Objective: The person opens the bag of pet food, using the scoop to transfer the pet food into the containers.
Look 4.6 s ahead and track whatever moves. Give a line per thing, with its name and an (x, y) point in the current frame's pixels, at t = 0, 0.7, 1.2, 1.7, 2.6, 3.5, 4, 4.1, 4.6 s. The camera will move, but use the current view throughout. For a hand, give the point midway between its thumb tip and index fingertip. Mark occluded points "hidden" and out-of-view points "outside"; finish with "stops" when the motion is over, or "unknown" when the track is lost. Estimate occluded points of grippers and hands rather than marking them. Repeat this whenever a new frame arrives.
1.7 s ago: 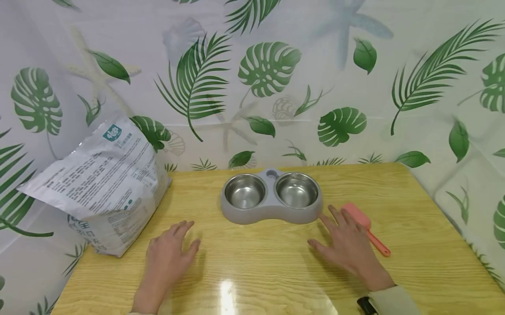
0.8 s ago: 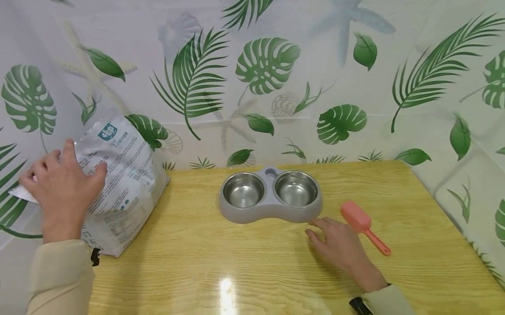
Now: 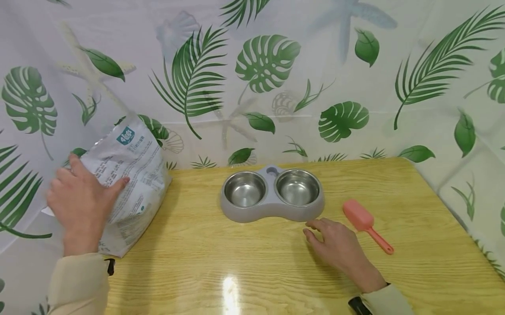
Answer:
teal and white pet food bag: (120, 187) (151, 199) (154, 207) (158, 211) stops
left hand: (120, 168) (169, 200) (185, 224) (191, 236) (198, 240) (206, 245) (203, 239) (202, 241) (208, 234)
right hand: (308, 222) (295, 223) (257, 215) (232, 212) (240, 214) (226, 222) (219, 226) (218, 226) (217, 221)

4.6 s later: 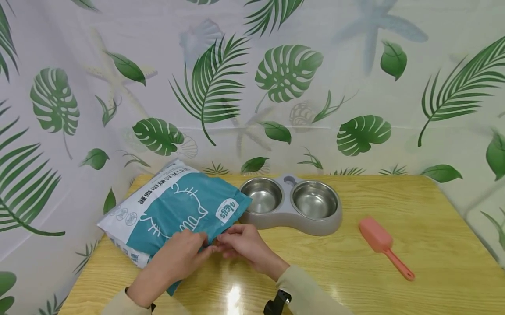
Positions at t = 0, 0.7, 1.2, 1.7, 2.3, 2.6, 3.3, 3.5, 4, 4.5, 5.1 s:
left hand: (219, 244) (219, 239) (220, 240) (217, 239) (222, 238) (221, 238) (219, 233) (221, 234) (218, 230) (212, 222) (222, 227)
right hand: (228, 230) (230, 229) (228, 232) (232, 227) (235, 230) (235, 231) (238, 234) (239, 232) (247, 230) (247, 234) (247, 221)

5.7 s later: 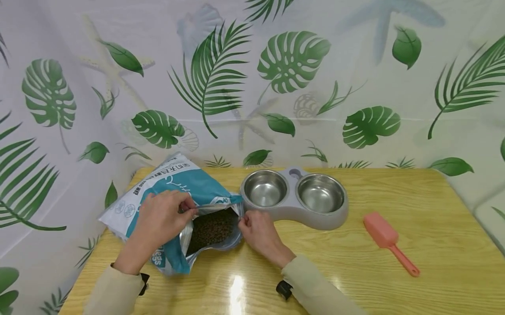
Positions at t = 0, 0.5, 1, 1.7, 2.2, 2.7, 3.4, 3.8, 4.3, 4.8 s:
pink plastic scoop: (387, 238) (387, 238) (387, 238) (385, 237) (387, 237) (339, 242) (260, 249) (244, 242) (235, 239) (230, 238)
left hand: (207, 207) (189, 186) stops
right hand: (253, 220) (251, 221) (300, 225) (384, 242) (393, 245) unknown

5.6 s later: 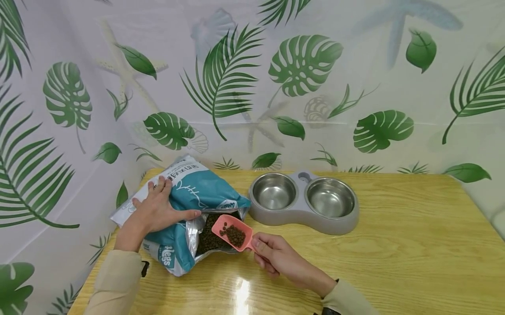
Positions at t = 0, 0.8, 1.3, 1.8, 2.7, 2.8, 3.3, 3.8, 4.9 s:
pink plastic scoop: (239, 236) (280, 198) (287, 194) (283, 194) (249, 237) (248, 239) (241, 239) (238, 239) (234, 235)
right hand: (259, 238) (290, 202) (293, 199) (294, 198) (268, 235) (266, 236) (257, 236) stops

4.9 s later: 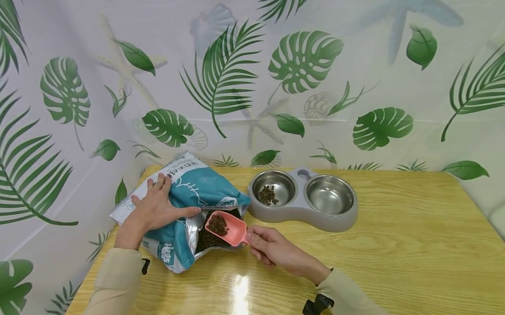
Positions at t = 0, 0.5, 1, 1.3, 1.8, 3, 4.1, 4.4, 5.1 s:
pink plastic scoop: (234, 232) (247, 217) (280, 195) (288, 192) (289, 188) (272, 211) (243, 243) (237, 240) (240, 239)
right hand: (257, 234) (267, 221) (291, 198) (296, 195) (298, 198) (288, 215) (259, 240) (251, 240) (256, 242)

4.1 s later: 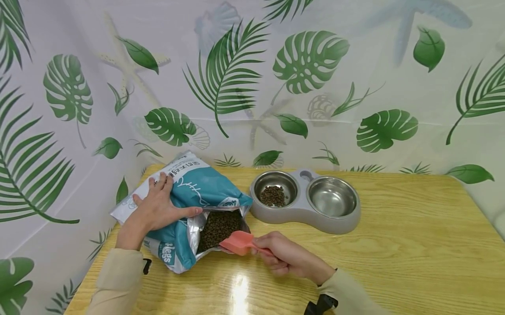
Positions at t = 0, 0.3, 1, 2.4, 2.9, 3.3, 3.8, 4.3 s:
pink plastic scoop: (245, 244) (238, 241) (241, 240) (273, 202) (289, 194) (289, 189) stops
right hand: (261, 241) (253, 241) (258, 243) (283, 205) (296, 199) (298, 198) (302, 196) (303, 198)

